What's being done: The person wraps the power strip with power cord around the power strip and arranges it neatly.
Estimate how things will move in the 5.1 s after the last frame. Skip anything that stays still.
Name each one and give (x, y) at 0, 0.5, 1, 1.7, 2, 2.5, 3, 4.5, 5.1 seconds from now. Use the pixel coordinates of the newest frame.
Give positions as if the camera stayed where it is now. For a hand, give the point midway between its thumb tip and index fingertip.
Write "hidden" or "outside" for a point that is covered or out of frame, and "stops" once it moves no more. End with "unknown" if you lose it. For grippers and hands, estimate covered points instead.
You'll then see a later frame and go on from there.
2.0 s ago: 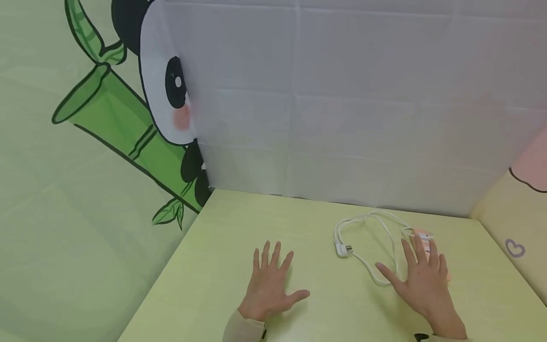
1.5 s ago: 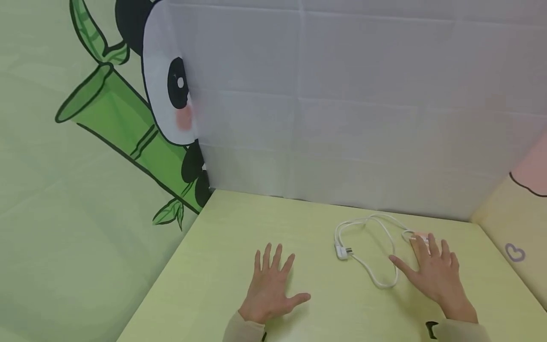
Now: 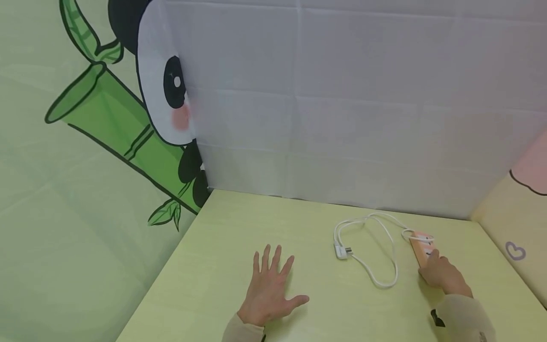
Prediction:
orange power strip with white cord: (428, 256) (428, 256) (428, 256) (431, 254) (431, 254) (430, 253) (426, 236) (386, 242) (389, 240)
right hand: (421, 261) (420, 262) (419, 267) (427, 260) (424, 265) (424, 262) (423, 247) (393, 250) (386, 252)

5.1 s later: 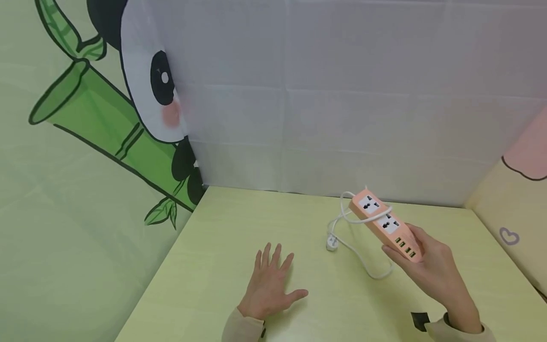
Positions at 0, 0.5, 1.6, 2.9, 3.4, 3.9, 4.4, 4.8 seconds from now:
orange power strip with white cord: (387, 225) (391, 226) (389, 234) (385, 241) (394, 239) (396, 234) stops
right hand: (383, 238) (387, 239) (384, 247) (380, 254) (390, 252) (394, 247) stops

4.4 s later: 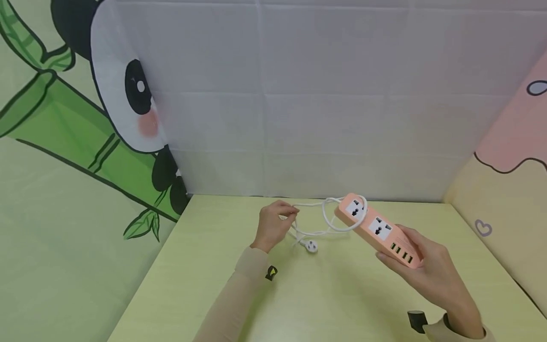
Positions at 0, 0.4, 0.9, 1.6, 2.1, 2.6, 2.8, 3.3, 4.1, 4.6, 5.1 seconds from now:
orange power strip with white cord: (378, 230) (380, 232) (387, 226) (392, 218) (401, 219) (399, 224) (399, 224) (400, 220) (390, 215) (377, 231) (374, 239)
left hand: (290, 212) (279, 206) (279, 206) (279, 202) (275, 206) (275, 217) (277, 220) (279, 223) (286, 217) (287, 203) (286, 196)
right hand: (375, 242) (378, 244) (384, 238) (390, 230) (398, 231) (396, 234) (396, 234) (397, 230) (388, 224) (375, 240) (373, 248)

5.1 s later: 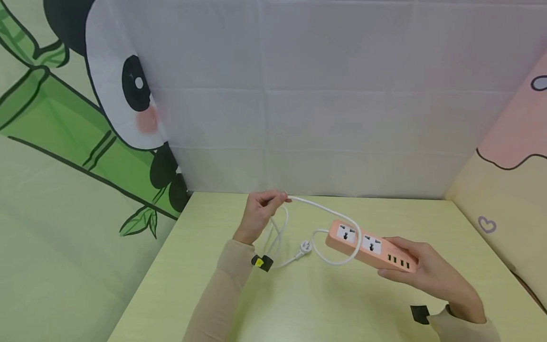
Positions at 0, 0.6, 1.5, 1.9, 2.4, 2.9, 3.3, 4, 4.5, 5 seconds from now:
orange power strip with white cord: (371, 248) (376, 245) (380, 242) (377, 243) (377, 237) (377, 231) (375, 223) (384, 221) (387, 230) (386, 239)
left hand: (281, 199) (287, 207) (295, 244) (296, 254) (301, 261) (307, 260) (312, 255) (304, 257) (290, 262) (279, 266)
right hand: (370, 258) (375, 256) (376, 254) (374, 254) (375, 248) (374, 240) (373, 235) (381, 232) (384, 240) (385, 247)

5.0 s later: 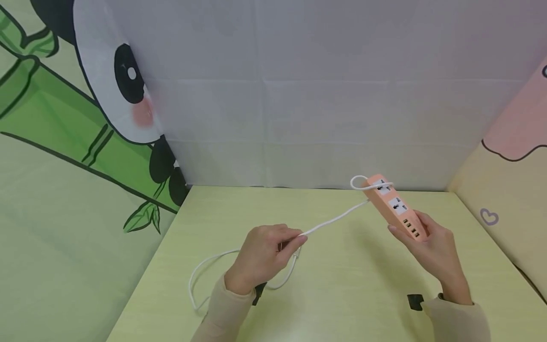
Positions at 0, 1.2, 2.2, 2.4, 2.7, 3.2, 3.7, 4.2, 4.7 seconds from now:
orange power strip with white cord: (395, 208) (387, 204) (373, 216) (370, 223) (365, 232) (363, 235) (364, 236) (363, 250) hidden
left hand: (295, 243) (309, 222) (320, 219) (323, 211) (324, 201) (328, 186) (322, 172) (315, 180) unknown
right hand: (392, 218) (384, 214) (371, 226) (367, 231) (363, 240) (360, 245) (363, 245) (362, 257) unknown

